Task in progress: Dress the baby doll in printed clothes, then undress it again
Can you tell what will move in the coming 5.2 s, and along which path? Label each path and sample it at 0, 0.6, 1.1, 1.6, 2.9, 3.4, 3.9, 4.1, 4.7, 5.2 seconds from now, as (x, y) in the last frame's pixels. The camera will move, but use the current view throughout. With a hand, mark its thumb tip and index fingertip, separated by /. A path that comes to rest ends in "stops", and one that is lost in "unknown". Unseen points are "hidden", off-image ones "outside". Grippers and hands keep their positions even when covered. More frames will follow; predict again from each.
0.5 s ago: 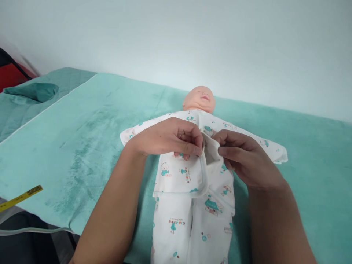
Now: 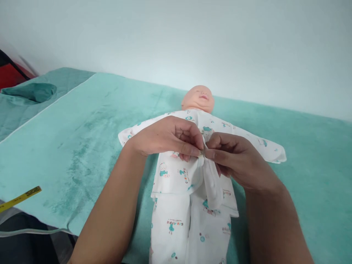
printed baby shirt: (197, 161) (196, 162) (195, 162) (195, 161) (194, 160) (189, 162) (185, 163) stops
left hand: (203, 153)/(201, 150) (203, 154)/(201, 148) (205, 155)/(207, 144) (202, 155)/(207, 144) (203, 152)/(204, 138) (192, 156)/(186, 149) (187, 161)/(180, 154) (188, 159)/(183, 155) (184, 161)/(184, 154) (186, 164)/(183, 154)
right hand: (203, 151)/(213, 159) (204, 144)/(214, 158) (202, 150)/(213, 159) (201, 151)/(212, 162) (195, 160)/(203, 153) (190, 159)/(205, 156) (186, 163)/(197, 155) (186, 162)/(195, 154) (188, 163)/(195, 155) (189, 164)/(195, 156)

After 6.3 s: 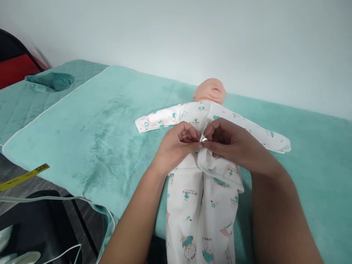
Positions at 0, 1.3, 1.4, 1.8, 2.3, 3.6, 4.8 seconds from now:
printed baby shirt: (203, 141) (204, 140) (204, 140) (204, 140) (205, 140) (208, 148) (208, 148)
printed baby pants: (201, 215) (201, 215) (201, 215) (201, 215) (201, 215) (197, 204) (197, 210)
left hand: (204, 146)/(195, 139) (145, 126)/(147, 112) (142, 124)/(146, 110) (132, 121)/(136, 108) (141, 124)/(147, 110) outside/(185, 253) (180, 182)/(183, 181)
right hand: (204, 144)/(208, 139) (249, 141)/(247, 133) (261, 146)/(261, 142) (277, 148)/(278, 148) (284, 144)/(284, 143) outside (218, 199)/(229, 166)

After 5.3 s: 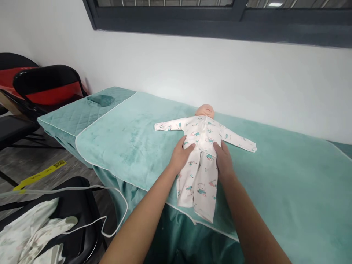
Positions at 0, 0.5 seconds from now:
printed baby shirt: (203, 134) (205, 122)
printed baby pants: (199, 182) (201, 164)
left hand: (194, 144)/(189, 137) (197, 131)/(192, 125)
right hand: (216, 143)/(217, 137) (216, 130)/(219, 125)

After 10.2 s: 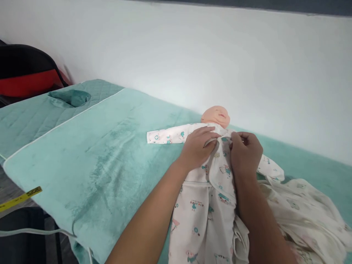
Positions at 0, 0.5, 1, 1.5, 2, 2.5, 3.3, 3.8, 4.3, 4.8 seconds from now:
printed baby shirt: (215, 153) (212, 154) (215, 155) (214, 155) (214, 155) (214, 155) (211, 162) stops
left hand: (215, 140)/(222, 138) (210, 139)/(221, 136) (214, 139)/(219, 138) (211, 139)/(221, 138) (209, 139)/(220, 140) (207, 141)/(218, 141) (218, 159)/(222, 154) (218, 155)/(222, 154) stops
right hand: (233, 134)/(233, 137) (216, 142)/(220, 146) (224, 143)/(224, 145) (223, 142)/(220, 142) (221, 142)/(219, 142) (222, 142)/(221, 142) (222, 150)/(231, 154) (219, 160)/(221, 163) (223, 160)/(223, 160) (224, 158)/(224, 158)

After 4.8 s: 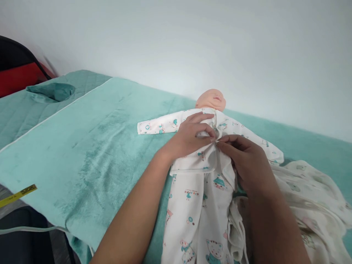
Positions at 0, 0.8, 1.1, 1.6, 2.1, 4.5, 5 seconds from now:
printed baby shirt: (208, 149) (208, 150) (208, 151) (208, 151) (208, 149) (206, 135) (204, 134)
left hand: (213, 140)/(215, 141) (216, 143)/(217, 144) (215, 143)/(217, 144) (214, 143)/(217, 143) (214, 138)/(214, 137) (181, 121)/(182, 114) (180, 122)/(182, 115)
right hand: (219, 144)/(219, 144) (220, 142)/(222, 142) (220, 141)/(221, 141) (221, 140)/(224, 142) (222, 140)/(226, 141) unknown

